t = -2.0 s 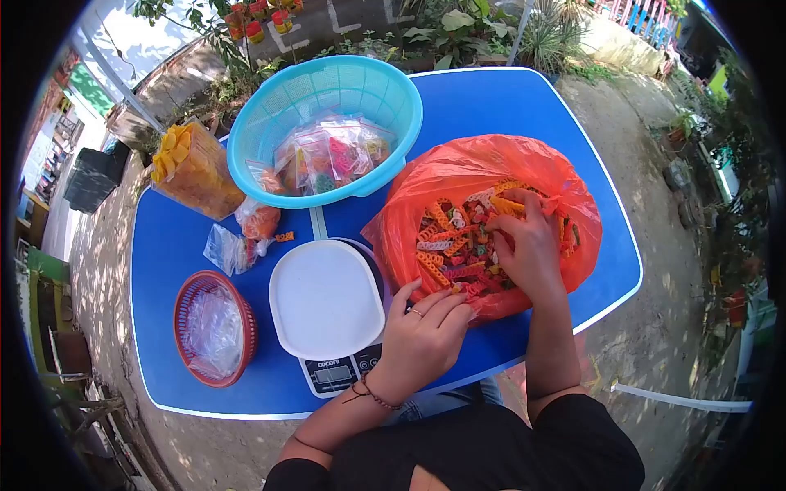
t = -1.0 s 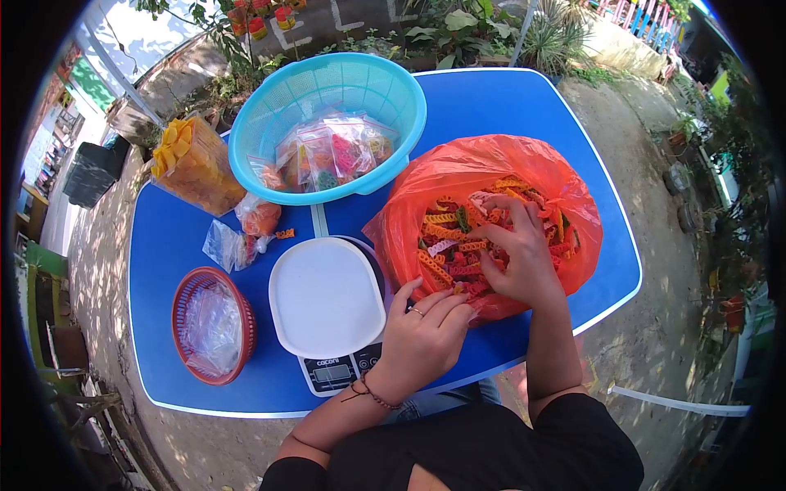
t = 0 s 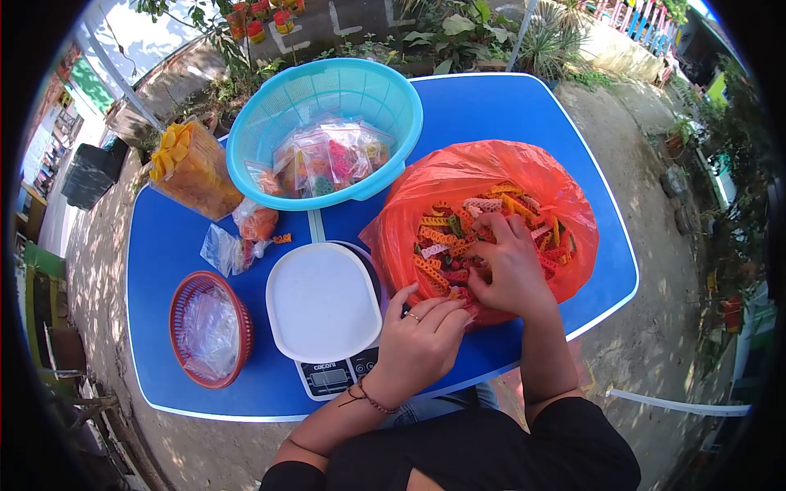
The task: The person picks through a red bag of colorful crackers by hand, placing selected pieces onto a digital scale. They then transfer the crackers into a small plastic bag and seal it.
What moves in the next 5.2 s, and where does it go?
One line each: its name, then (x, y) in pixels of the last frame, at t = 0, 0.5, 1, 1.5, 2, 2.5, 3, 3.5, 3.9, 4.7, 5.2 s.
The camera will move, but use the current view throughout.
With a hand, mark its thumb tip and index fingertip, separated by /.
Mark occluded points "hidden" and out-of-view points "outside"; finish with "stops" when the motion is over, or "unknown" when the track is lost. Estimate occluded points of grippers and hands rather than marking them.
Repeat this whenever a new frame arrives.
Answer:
right hand: (479, 269)/(477, 259) (483, 254)/(481, 245) (437, 289)/(426, 265) (511, 237)/(506, 227) (444, 295)/(440, 277) (504, 241)/(503, 228) (458, 287)/(452, 266) (519, 226)/(514, 218) (479, 257)/(468, 251) (462, 287)/(459, 274) (465, 281)/(461, 273)

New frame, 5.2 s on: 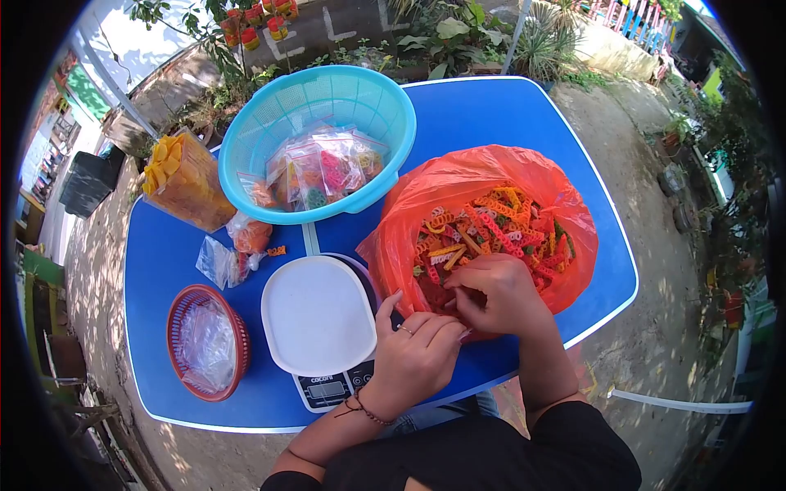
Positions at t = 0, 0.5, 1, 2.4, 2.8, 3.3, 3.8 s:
right hand: (461, 293)/(457, 284) (456, 279)/(447, 270) (487, 249)/(489, 223) (490, 250)/(478, 237) (488, 260)/(472, 243) (497, 262)/(477, 248) (466, 295)/(455, 272)

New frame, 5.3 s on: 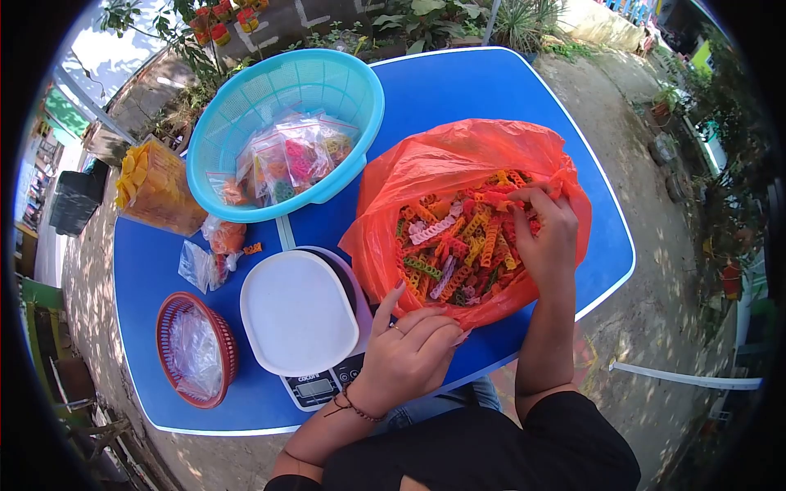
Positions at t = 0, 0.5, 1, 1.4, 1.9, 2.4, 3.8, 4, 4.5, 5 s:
right hand: (514, 212)/(513, 196) (435, 282)/(428, 275) (495, 211)/(490, 204) (435, 276)/(427, 257) (488, 214)/(490, 202) (448, 270)/(441, 245) (470, 240)/(462, 226) (462, 243)/(453, 220) (412, 283)/(398, 256) (451, 260)/(449, 249)

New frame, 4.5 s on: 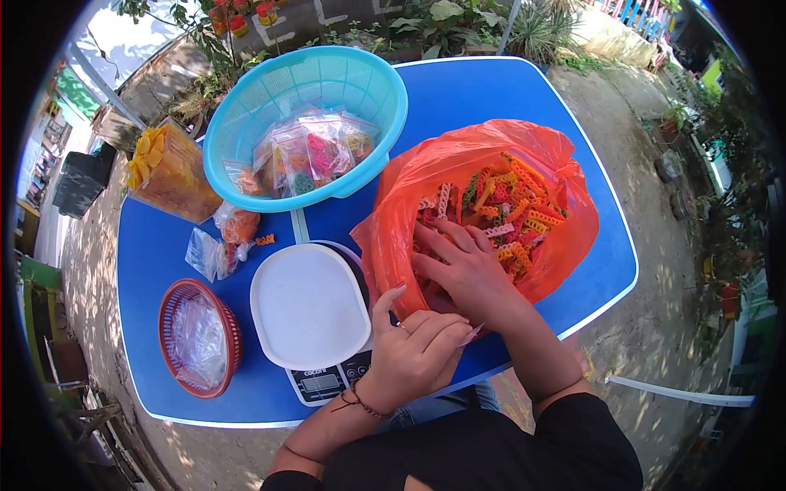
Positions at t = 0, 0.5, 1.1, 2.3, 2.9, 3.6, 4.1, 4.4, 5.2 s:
small clear zip bag: (473, 334) (471, 334) (468, 336) (470, 341) (469, 342) (250, 304) (237, 303) (245, 304) (244, 306)
orange cracker piece: hidden hidden hidden (535, 200) (446, 236) (312, 286) (272, 307) stops
left hand: (456, 334)/(464, 332) (462, 332)/(466, 331) (461, 332)/(463, 333) (463, 338)/(463, 338) (462, 339)/(462, 337) (245, 297)/(248, 289) (230, 299)/(245, 287) stops
right hand: (425, 283)/(414, 255) (464, 262)/(463, 251) (503, 215)/(513, 192) (518, 233)/(512, 220) (498, 228)/(504, 217) (322, 312)/(322, 303) (323, 276)/(313, 274) (319, 293)/(296, 280) (320, 304)/(313, 298)

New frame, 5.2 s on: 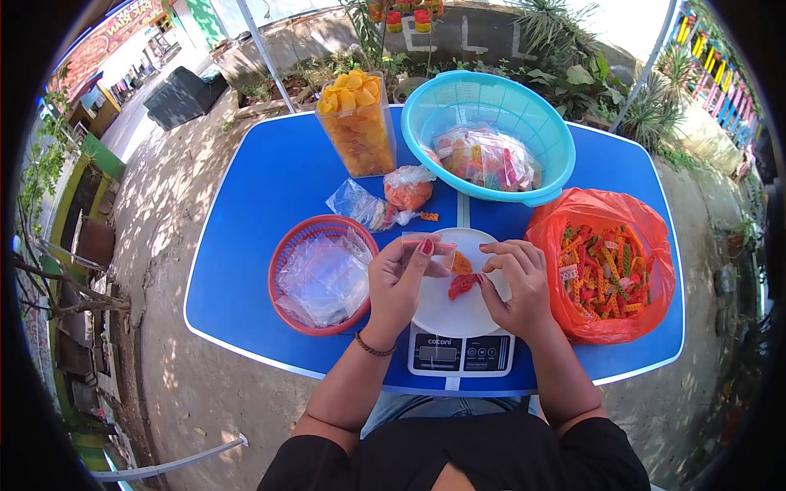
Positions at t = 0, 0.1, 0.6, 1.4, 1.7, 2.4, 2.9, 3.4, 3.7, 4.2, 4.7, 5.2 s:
small clear zip bag: (429, 257) (429, 255) (435, 266) (430, 253) (442, 261) (463, 288) (464, 288) (475, 285) (478, 282) (477, 297) stops
orange cracker piece: (462, 264) (461, 262) (496, 252) (436, 258) (445, 264) hidden hidden (478, 302) (480, 295) (479, 312) (479, 312) (482, 303)
red cracker piece: (462, 286) (462, 286) (462, 286) (466, 280) (483, 261) hidden hidden (474, 289) (475, 286) (473, 298) (474, 297) (485, 303)
left hand: (426, 244)/(436, 237) (428, 245)/(437, 237) (455, 272)/(447, 256) (430, 247)/(437, 235) (437, 254)/(444, 242) (472, 291)/(476, 267) (472, 285)/(479, 272) (464, 281)/(470, 265) (464, 274)/(470, 264) (465, 277)/(468, 269) (466, 280)/(466, 273) (479, 291)/(475, 282)
right hand: (487, 280)/(489, 272) (480, 284)/(472, 272) (505, 260)/(513, 243) (483, 286)/(475, 269) (495, 268)/(494, 257) (482, 289)/(481, 281) (473, 299)/(473, 291) (497, 277)/(498, 270) (497, 281)/(497, 277) (493, 285)/(496, 281) (492, 284)/(495, 279) (489, 291)/(492, 285)

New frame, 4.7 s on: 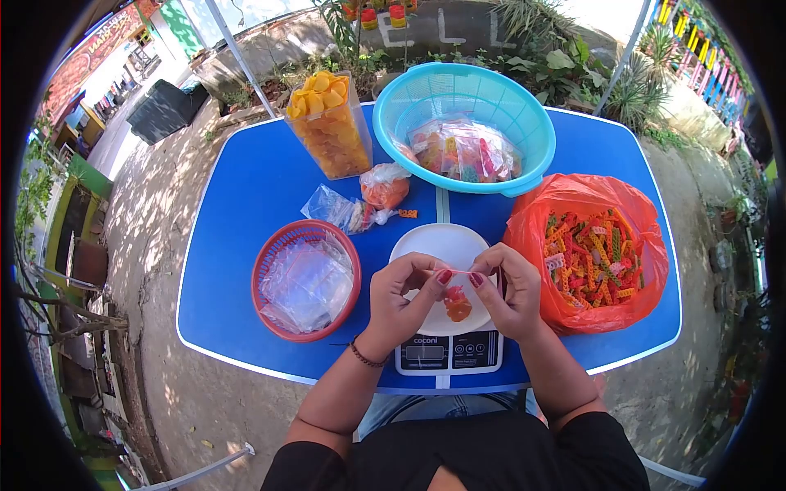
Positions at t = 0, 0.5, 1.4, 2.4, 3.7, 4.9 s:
small clear zip bag: (457, 295) (461, 296) (487, 303) (578, 335) (576, 345) (580, 343)
orange cracker piece: (458, 311) (460, 303) (486, 323) hidden hidden hidden
red cracker piece: (454, 295) (466, 300) (489, 310) hidden hidden hidden
left hand: (444, 278)/(444, 271) (458, 288)/(454, 280) (484, 283)/(498, 278) (572, 338)/(570, 329) (565, 348)/(569, 341) (573, 344)/(577, 340)
right hand: (472, 281)/(474, 275) (469, 288)/(471, 282) (510, 292)/(513, 283) (586, 295)/(589, 278) (604, 271)/(605, 250) (611, 273)/(614, 249)

